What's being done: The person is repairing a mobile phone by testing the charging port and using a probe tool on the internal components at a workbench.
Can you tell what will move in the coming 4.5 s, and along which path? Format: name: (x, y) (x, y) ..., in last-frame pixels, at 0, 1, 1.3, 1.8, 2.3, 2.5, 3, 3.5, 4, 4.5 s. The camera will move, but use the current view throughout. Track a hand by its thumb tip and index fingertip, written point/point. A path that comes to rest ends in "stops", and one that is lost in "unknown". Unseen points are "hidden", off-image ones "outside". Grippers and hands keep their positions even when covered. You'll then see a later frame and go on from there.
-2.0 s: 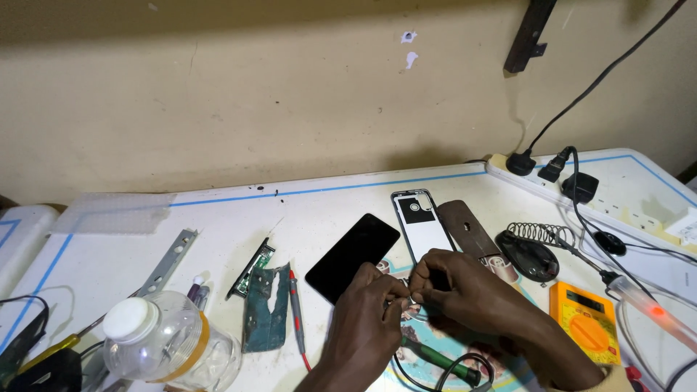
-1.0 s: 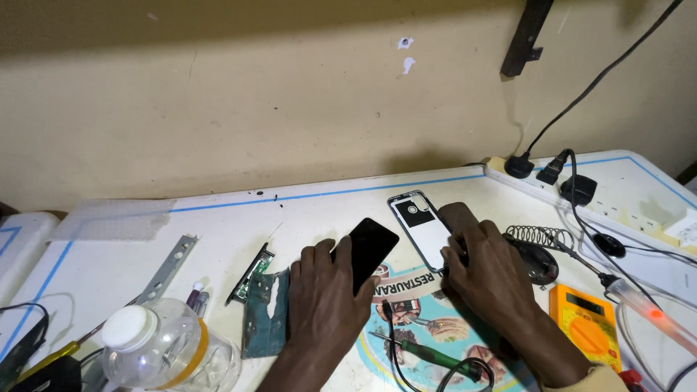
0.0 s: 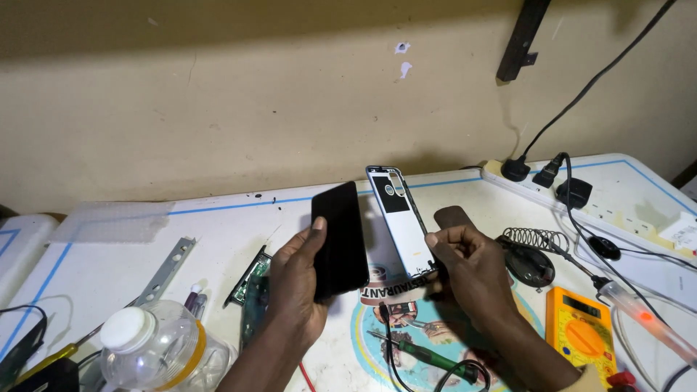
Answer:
black smartphone: (339, 240) (344, 257) (346, 254) (346, 256) (348, 247) (347, 250) (380, 281) (398, 275) (412, 275) (395, 270)
blue phone back cover with white inside: (402, 223) (354, 266) (351, 259) (348, 258) (348, 250) (347, 251) (380, 281) (398, 273) (410, 269) (395, 270)
left hand: (324, 222)/(333, 221) (316, 223)/(321, 247) (321, 233)/(331, 233) (319, 237)/(328, 231) (330, 235)/(279, 176) (333, 223)/(315, 188) (373, 240)/(383, 218) (395, 249)/(418, 233) (406, 260)/(424, 245) (414, 300)/(406, 268)
right hand: (429, 240)/(432, 247) (380, 277)/(369, 264) (381, 275)/(370, 264) (376, 277)/(364, 265) (373, 285)/(367, 263) (370, 286)/(370, 268) (417, 242)/(417, 242) (424, 239)/(418, 238) (427, 240)/(419, 236) (430, 234)/(427, 234)

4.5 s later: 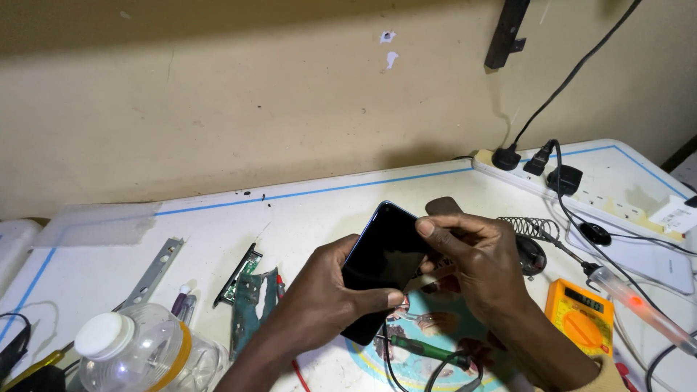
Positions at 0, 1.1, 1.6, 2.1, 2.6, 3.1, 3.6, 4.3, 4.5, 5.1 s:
black smartphone: (383, 265) (339, 249) (339, 249) (337, 252) (337, 256) (335, 255) (334, 257) (319, 245) (324, 244) (316, 233)
blue phone back cover with white inside: (383, 265) (345, 248) (347, 247) (345, 248) (344, 250) (344, 248) (342, 249) (324, 240) (333, 237) (323, 230)
left hand: (402, 294)/(395, 262) (365, 256)/(355, 223) (360, 263)/(356, 246) (364, 267)/(363, 255) (345, 263)/(335, 224) (356, 269)/(351, 224) (341, 256)/(342, 217) (303, 235)/(301, 184) (320, 235)/(313, 183) (335, 215)/(303, 206)
right hand: (419, 227)/(416, 227) (366, 280)/(375, 242) (365, 281)/(374, 259) (371, 278)/(370, 273) (355, 265)/(361, 265) (366, 263)/(367, 262) (356, 268)/(363, 261) (352, 273)/(368, 268) (364, 262)/(373, 271) (381, 281)/(356, 264)

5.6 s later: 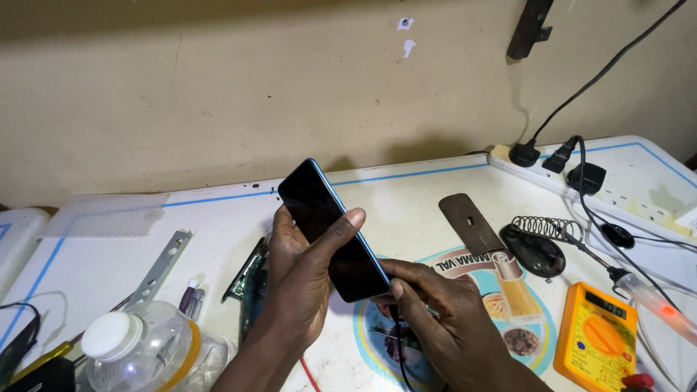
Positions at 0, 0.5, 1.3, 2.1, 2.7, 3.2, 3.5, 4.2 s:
black smartphone: (333, 231) (337, 233) (337, 241) (347, 257) (348, 251) (336, 247) (332, 247) (328, 248)
blue phone back cover with white inside: (341, 229) (345, 231) (344, 238) (353, 254) (353, 248) (342, 244) (337, 244) (334, 242)
small thin metal pry tool: hidden hidden hidden hidden (419, 257) (389, 267) (392, 275) (386, 277)
left hand: (354, 215)/(321, 206) (359, 216)/(330, 207) (360, 225)/(327, 219) (368, 241)/(339, 228) (367, 242)/(333, 215) (365, 247)/(312, 203) (362, 244)/(301, 203) (359, 244)/(293, 215)
right hand: (397, 287)/(374, 263) (401, 287)/(376, 263) (489, 246)/(471, 252) (427, 320)/(432, 326) (430, 264)/(423, 259) (398, 269)/(397, 262) (397, 278)/(412, 280) (389, 288)/(395, 294)

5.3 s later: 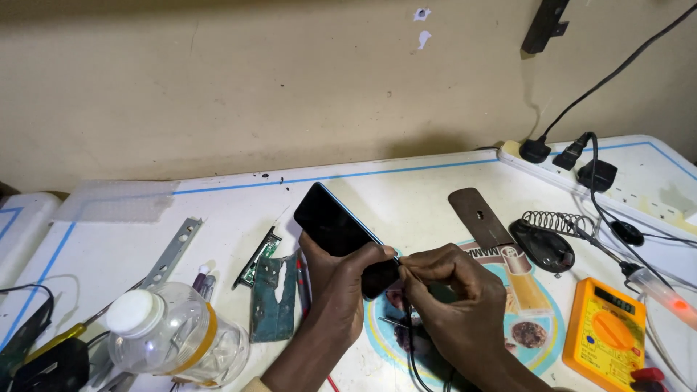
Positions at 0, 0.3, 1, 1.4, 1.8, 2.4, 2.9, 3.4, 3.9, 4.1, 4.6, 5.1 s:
black smartphone: (344, 236) (332, 241) (329, 241) (327, 243) (326, 243) (340, 239) (345, 230) (381, 244) (383, 248) (386, 250) (402, 253) (403, 253)
blue phone back cover with white inside: (350, 233) (336, 235) (333, 234) (329, 236) (330, 237) (346, 234) (351, 228) (387, 244) (390, 249) (391, 251) (407, 256) (408, 256)
small thin metal pry tool: (399, 261) (391, 265) (389, 257) (389, 254) (388, 252) (402, 262) (401, 268) hidden hidden hidden hidden hidden
left hand: (391, 251)/(334, 217) (364, 243)/(316, 218) (360, 237)/(312, 222) (358, 234)/(296, 218) (358, 235)/(301, 223) (374, 240)/(322, 215) (379, 249)/(319, 206) (412, 268)/(375, 198) (409, 271)/(399, 217) (417, 276)/(385, 221) (423, 291)/(373, 197) (422, 292)/(377, 196)
right hand: (402, 274)/(413, 280) (399, 276)/(415, 282) (394, 263)/(409, 279) (387, 270)/(395, 278) (389, 258)/(404, 274) (400, 266)/(413, 272) (409, 265)/(421, 267) (412, 249)/(399, 235) (406, 267)/(401, 221) (423, 248)/(408, 220) (441, 228)/(429, 210) (438, 230)/(431, 213)

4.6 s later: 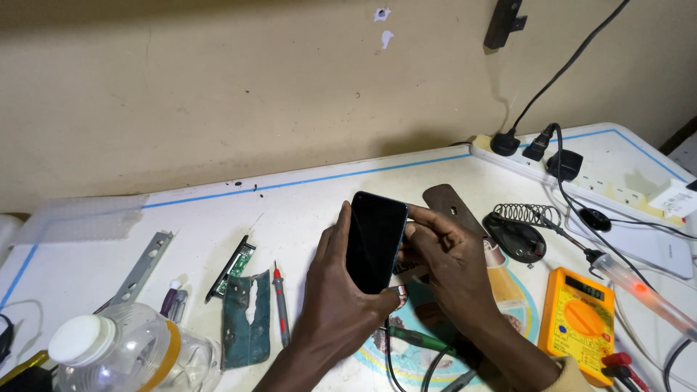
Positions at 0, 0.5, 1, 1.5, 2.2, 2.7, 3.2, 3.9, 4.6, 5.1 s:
black smartphone: (374, 255) (375, 255) (382, 255) (380, 257) (390, 268) (390, 271) (367, 256) (333, 249) (326, 248) (347, 254)
blue phone back cover with white inside: (378, 257) (380, 257) (384, 259) (381, 261) (391, 272) (399, 277) (377, 272) (376, 278) (383, 270) (388, 245)
left hand: (393, 292)/(341, 200) (393, 293)/(345, 199) (395, 300)/(353, 203) (392, 304)/(363, 204) (386, 320)/(384, 217) (383, 312)/(381, 223) (372, 283)/(362, 214) (331, 260)/(352, 237) (328, 233)/(347, 209) (352, 241)/(362, 214)
right hand: (411, 227)/(399, 209) (408, 229)/(402, 212) (421, 218)/(408, 219) (422, 225)/(423, 235) (425, 241)/(415, 239) (416, 232)/(397, 219) (411, 227)/(397, 209) (423, 222)/(407, 210) (431, 221)/(416, 206) (436, 218)/(430, 200)

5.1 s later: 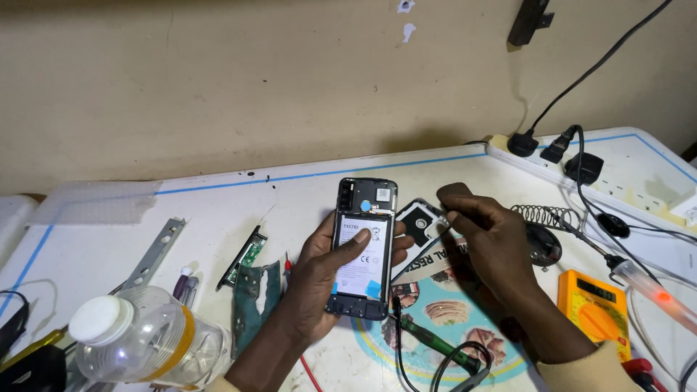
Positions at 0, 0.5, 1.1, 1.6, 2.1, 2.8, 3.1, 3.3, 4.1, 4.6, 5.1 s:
black smartphone: (362, 248) (370, 256) (366, 250) (389, 272) (372, 228) (349, 254) (355, 257) (363, 260) (375, 272) stops
green-handled screwdriver: (432, 340) (432, 340) (432, 340) hidden hidden (420, 314) (452, 307) (447, 250) (472, 227) (467, 229) (468, 232)
left hand: (368, 235)/(377, 209) (375, 242)/(380, 225) (370, 239)/(375, 210) (366, 222)/(411, 241) (342, 214)/(341, 201) (353, 235)/(338, 217) (369, 255)/(345, 215) (376, 255)/(346, 217) (402, 283)/(355, 199) stops
right hand: (452, 216)/(446, 198) (449, 223)/(446, 215) (425, 247)/(421, 241) (430, 226)/(424, 215) (435, 230)/(443, 238) (431, 322)/(445, 314) (440, 266)/(426, 273) (461, 264)/(437, 230) (434, 245)/(434, 241) (426, 251)/(427, 246) (424, 256)/(425, 250)

